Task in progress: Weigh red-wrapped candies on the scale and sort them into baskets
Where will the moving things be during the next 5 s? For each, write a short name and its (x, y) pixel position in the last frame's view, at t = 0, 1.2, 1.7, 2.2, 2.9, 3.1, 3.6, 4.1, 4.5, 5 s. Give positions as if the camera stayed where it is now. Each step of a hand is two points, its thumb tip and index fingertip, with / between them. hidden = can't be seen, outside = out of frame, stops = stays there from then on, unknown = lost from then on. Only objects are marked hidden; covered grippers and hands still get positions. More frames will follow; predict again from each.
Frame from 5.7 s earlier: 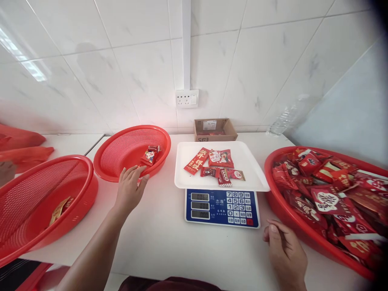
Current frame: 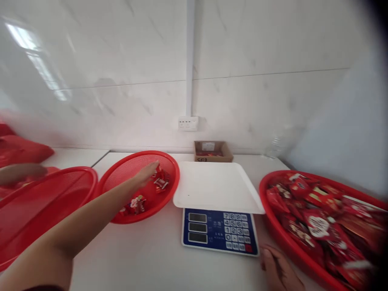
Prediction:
handful of red candy packets: (161, 179) (150, 171) stops
pair of red and white candies: hidden (253, 181) (207, 191) stops
handful of small red candies: hidden hidden hidden hidden (254, 185) (216, 178) (212, 178) (209, 180) (201, 178) (201, 178)
left hand: (159, 160)/(160, 163) (185, 227)/(189, 227) (167, 203)/(166, 194) (167, 200)/(168, 193) (167, 200)/(170, 196) (167, 200)/(169, 196) (167, 199)/(171, 196) (165, 199)/(169, 196) (164, 199)/(169, 196) (162, 199)/(166, 196)
right hand: (261, 252)/(258, 248) (256, 188)/(252, 174) (221, 179)/(220, 166) unknown

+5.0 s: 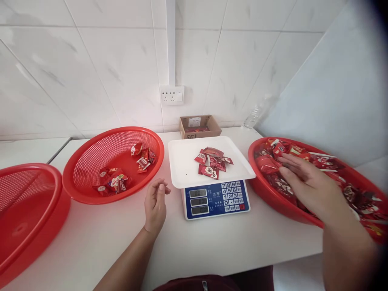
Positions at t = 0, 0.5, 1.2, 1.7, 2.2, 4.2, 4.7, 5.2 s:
red plastic basket: (27, 217) (27, 217) (27, 217) (27, 217) (27, 217) (27, 217) (117, 148) (134, 148)
small dark red candy: hidden hidden (325, 159) (223, 171) stops
left hand: (161, 186)/(164, 182) (162, 185)/(165, 182) (164, 185)/(165, 182) (162, 184)/(164, 181) (164, 185)/(166, 183) (73, 188)/(105, 171) (119, 169)/(124, 166) (185, 167)/(182, 151)
right hand: (279, 168)/(278, 155) (296, 188)/(300, 177) (313, 161)/(310, 157) (238, 158)/(234, 154) (288, 188)/(288, 181) unknown

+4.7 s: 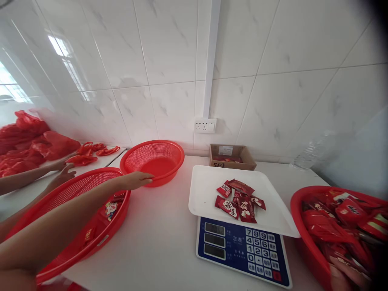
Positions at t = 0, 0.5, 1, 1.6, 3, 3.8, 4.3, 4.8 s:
red plastic basket: (153, 162) (163, 164) stops
pair of red and white candies: (229, 205) (229, 205) (237, 199) hidden hidden hidden hidden hidden
handful of small red candies: (235, 189) (235, 189) (235, 189) (235, 189) (254, 190) (232, 174) (165, 177) (172, 175)
left hand: (150, 179)/(155, 177) (204, 193)/(205, 177) (241, 207)/(240, 194) (182, 162)/(185, 163) (261, 196)/(251, 181) (235, 181)/(232, 175) (178, 176)/(175, 171) unknown

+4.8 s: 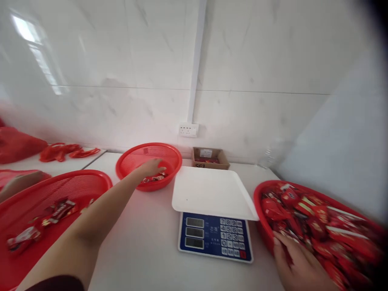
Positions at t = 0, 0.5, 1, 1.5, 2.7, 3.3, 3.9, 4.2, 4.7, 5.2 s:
red plastic basket: (149, 166) (149, 166) (149, 166) (149, 166) (149, 166) (149, 166) (149, 166) (149, 166) (143, 161) (140, 164)
bunch of red and yellow candies: hidden hidden (315, 222) (290, 219) (286, 229) (318, 216) (215, 187) (214, 188) (210, 193) (208, 190)
right hand: (275, 244)/(274, 231) (292, 239)/(286, 223) (313, 226)/(314, 215) (279, 223)/(286, 204) (291, 242)/(281, 210) (312, 218)/(315, 209) (219, 186)/(221, 180) (215, 185)/(221, 178) (220, 192)/(221, 184) (221, 182)/(222, 179)

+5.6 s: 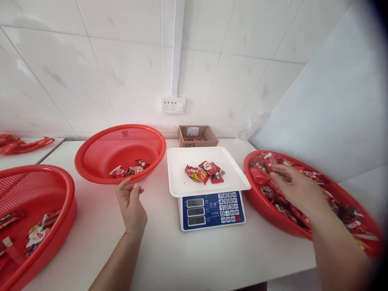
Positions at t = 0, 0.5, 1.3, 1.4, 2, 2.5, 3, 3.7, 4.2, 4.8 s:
small red candy: hidden (289, 196) (224, 175) (226, 175) (209, 187) stops
red candy with dark print: (218, 177) (218, 177) (218, 177) (218, 177) (218, 177) (218, 177) (218, 177) (220, 178) (249, 174) hidden
left hand: (136, 184)/(130, 180) (146, 183)/(142, 180) (144, 182)/(142, 179) (145, 182)/(144, 180) (147, 184)/(147, 182) (149, 184)/(149, 183) stops
right hand: (272, 174)/(269, 168) (287, 193)/(286, 189) (224, 170)/(222, 161) (226, 169)/(224, 161) (274, 188)/(271, 179) (279, 201)/(278, 195) (260, 189)/(257, 185) (224, 182)/(222, 178) (253, 181)/(253, 180) (209, 209)/(206, 199)

